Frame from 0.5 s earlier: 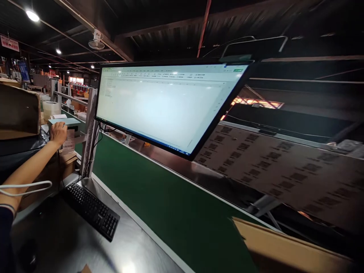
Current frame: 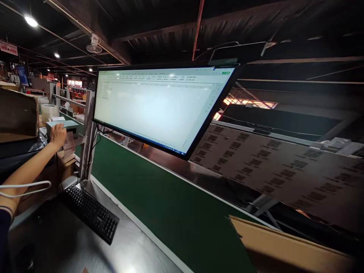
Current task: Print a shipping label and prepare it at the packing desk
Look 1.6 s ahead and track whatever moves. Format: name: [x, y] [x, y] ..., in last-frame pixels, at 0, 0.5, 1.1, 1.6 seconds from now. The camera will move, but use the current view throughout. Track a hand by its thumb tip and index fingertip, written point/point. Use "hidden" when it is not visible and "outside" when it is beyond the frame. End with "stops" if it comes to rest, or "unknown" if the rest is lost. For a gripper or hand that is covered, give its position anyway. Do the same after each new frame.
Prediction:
small brown cardboard parcel: [85, 271] outside outside outside
white printed shipping label: [68, 142] [86, 183] outside outside
left hand: [64, 132]/[68, 133] [83, 195]/[82, 197] outside outside

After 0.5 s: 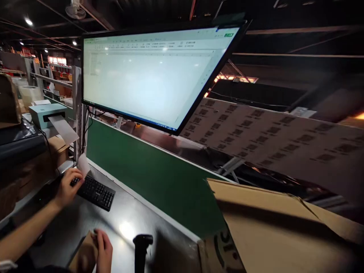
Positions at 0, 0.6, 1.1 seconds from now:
small brown cardboard parcel: [88, 238] [82, 242] [80, 247]
white printed shipping label: [83, 166] [89, 255] [83, 251]
left hand: [82, 177]/[82, 179] [74, 251]/[74, 247] [79, 241]/[76, 249]

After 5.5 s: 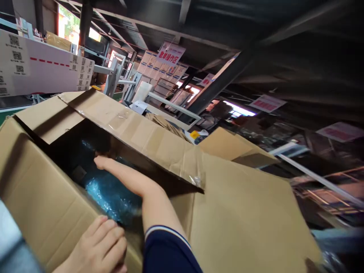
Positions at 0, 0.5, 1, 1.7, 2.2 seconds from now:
small plastic packet with white barcode label: [80, 173] [81, 169] [83, 166] outside outside

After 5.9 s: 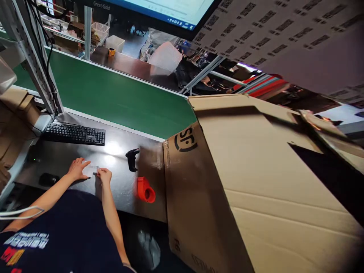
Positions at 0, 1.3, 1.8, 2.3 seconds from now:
left hand: [87, 176]/[90, 162] [85, 175]/[83, 157] [95, 164]/[94, 166] [98, 165]/[98, 164]
right hand: [97, 168]/[99, 170] [97, 170]/[96, 172] [106, 167]/[105, 168] [109, 169]/[112, 166]

